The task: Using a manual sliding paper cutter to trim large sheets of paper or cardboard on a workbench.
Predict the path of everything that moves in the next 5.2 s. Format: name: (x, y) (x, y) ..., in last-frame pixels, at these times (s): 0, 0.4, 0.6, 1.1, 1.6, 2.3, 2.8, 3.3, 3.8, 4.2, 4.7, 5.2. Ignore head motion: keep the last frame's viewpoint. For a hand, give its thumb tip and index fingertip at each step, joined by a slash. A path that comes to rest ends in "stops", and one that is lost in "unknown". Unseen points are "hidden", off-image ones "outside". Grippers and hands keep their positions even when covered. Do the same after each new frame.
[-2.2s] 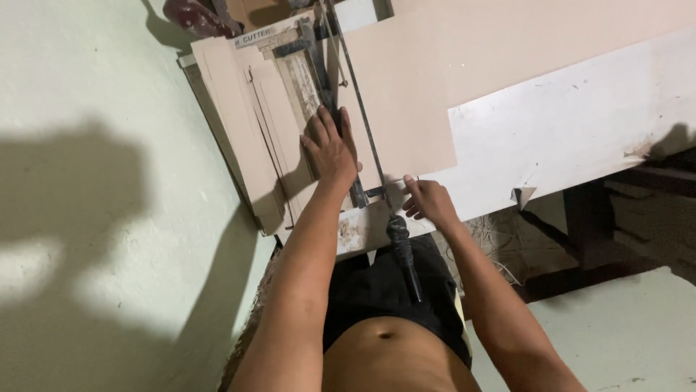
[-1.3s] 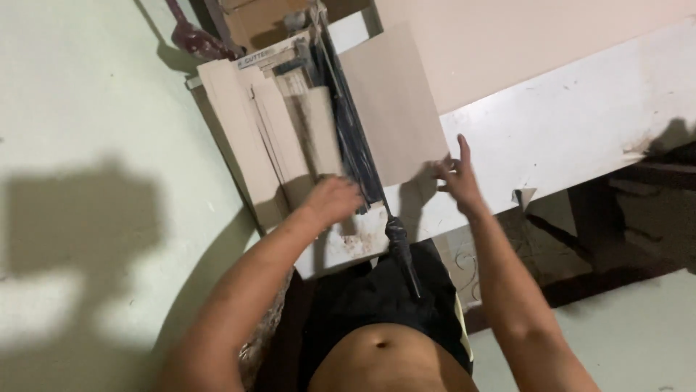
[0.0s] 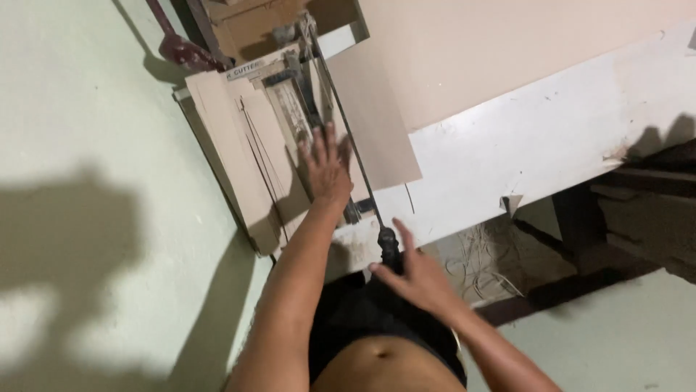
small beige cardboard sheet: (368, 118) (373, 113) (370, 130) (354, 118) (355, 119) (363, 116) (345, 119) (347, 125) (359, 121) (356, 120) (339, 125) (339, 131)
narrow cardboard strip: hidden (292, 151) (276, 158) (274, 157) (274, 157) hidden hidden hidden hidden hidden hidden hidden
narrow cardboard strip: hidden hidden hidden hidden hidden hidden hidden hidden (333, 129) (277, 158) stops
left hand: (353, 184)/(344, 138) (327, 211)/(329, 216) (315, 211)/(320, 201) (352, 184)/(331, 133) (370, 181)/(344, 143) (315, 211)/(322, 202) (355, 182)/(336, 136) (352, 187)/(335, 137) (363, 196)/(363, 188) (306, 216)/(312, 209) (341, 180)/(336, 156) (354, 180)/(334, 135)
right hand: (377, 266)/(392, 217) (420, 166)/(425, 144) (419, 180)/(420, 158) (393, 194)/(406, 163) (379, 265)/(397, 219) (388, 167)/(398, 156) (384, 179)/(381, 156) (380, 256)/(388, 219) (399, 204)/(399, 199) (380, 177)/(393, 164) (376, 184)/(369, 171) (384, 210)/(394, 181)

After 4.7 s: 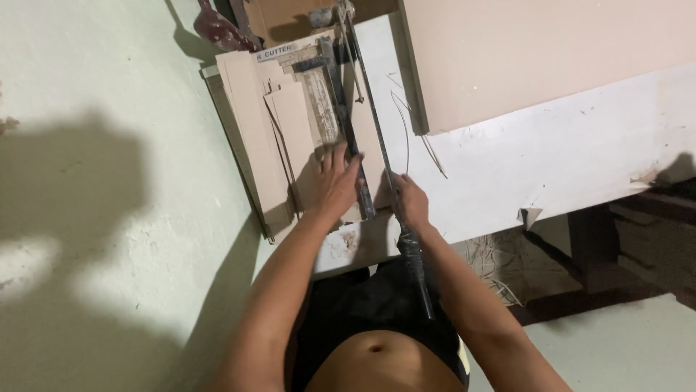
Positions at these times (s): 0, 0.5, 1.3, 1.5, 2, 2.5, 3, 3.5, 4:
cutter blade arm with black handle: (400, 212) (400, 212) (407, 223) (407, 227) (407, 231) (402, 202) stops
small beige cardboard sheet: (365, 125) (366, 132) (365, 131) (352, 153) (301, 146) (298, 152) stops
large beige cardboard sheet: (538, 52) (538, 52) (538, 52) (538, 52) (538, 52) (538, 52) (627, 3) outside (577, 84)
left hand: (362, 182)/(360, 157) (374, 182)/(360, 135) (383, 191)/(386, 185) (363, 210)/(368, 213) (327, 183)/(321, 163) (402, 100)/(379, 92) (441, 103)/(422, 105) (479, 88)/(467, 107) (358, 182)/(359, 178)
right hand: (396, 189)/(390, 175) (406, 219)/(417, 189) (403, 288)/(425, 231) (409, 291)/(419, 238) (419, 295)/(417, 245) (492, 131)/(503, 128) (521, 96)/(527, 106) (543, 91)/(528, 111) (500, 178)/(507, 181)

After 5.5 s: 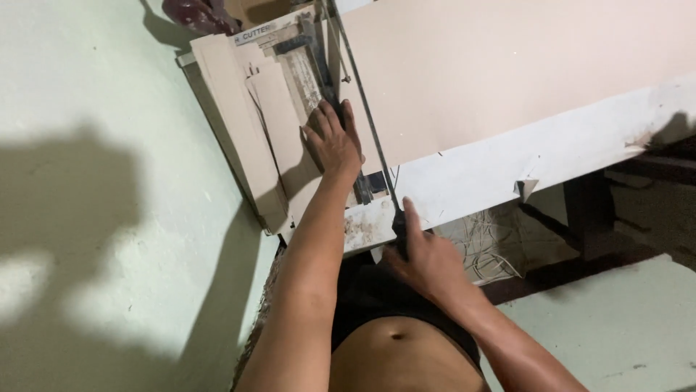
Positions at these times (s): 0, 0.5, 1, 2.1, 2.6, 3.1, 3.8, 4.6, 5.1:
large beige cardboard sheet: (517, 74) (520, 68) (516, 81) (537, 71) (518, 80) (514, 76) (533, 65) (518, 77) (520, 74)
narrow cardboard strip: hidden (347, 95) (283, 128) (284, 127) hidden hidden hidden hidden hidden
narrow cardboard strip: hidden hidden hidden (348, 102) (282, 136) (282, 126) (282, 126) hidden hidden
narrow cardboard strip: hidden hidden hidden hidden hidden hidden (349, 97) (289, 126) (289, 126)
left hand: (358, 158)/(344, 103) (343, 136)/(347, 129) (329, 173)/(337, 154) (379, 159)/(372, 168) (320, 192)/(324, 191) (361, 160)/(344, 107) (381, 157)/(376, 154) (369, 166)/(348, 114) (364, 165)/(349, 109)
right hand: (384, 251)/(404, 197) (421, 212)/(429, 192) (442, 167)/(446, 169) (426, 195)/(436, 183) (429, 164)/(429, 164) (418, 179)/(419, 177) (430, 201)/(438, 191) (444, 160)/(449, 157) (392, 224)/(399, 195)

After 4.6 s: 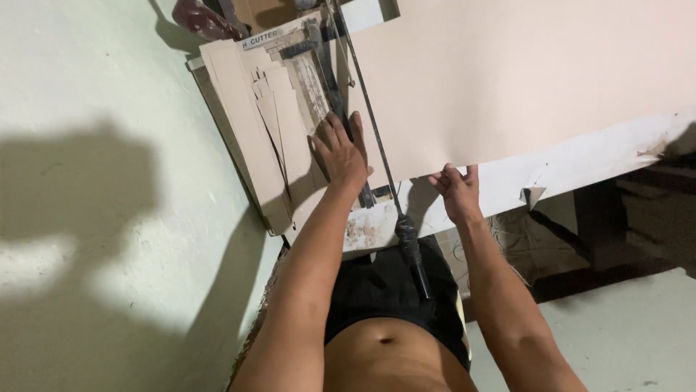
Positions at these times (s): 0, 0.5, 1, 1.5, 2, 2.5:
large beige cardboard sheet: (522, 82) (524, 79) (540, 80) (529, 86) (525, 83) (550, 83)
narrow cardboard strip: hidden hidden (351, 127) (294, 132) stops
left hand: (372, 169)/(352, 118) (368, 169)/(353, 113) (376, 192)/(372, 199) (367, 167)/(357, 123) (368, 171)/(353, 118) (380, 162)/(380, 150)
right hand: (448, 165)/(453, 161) (394, 227)/(402, 199) (461, 167)/(481, 165) (449, 169)/(454, 166) (395, 252)/(408, 210) (439, 208)/(452, 192)

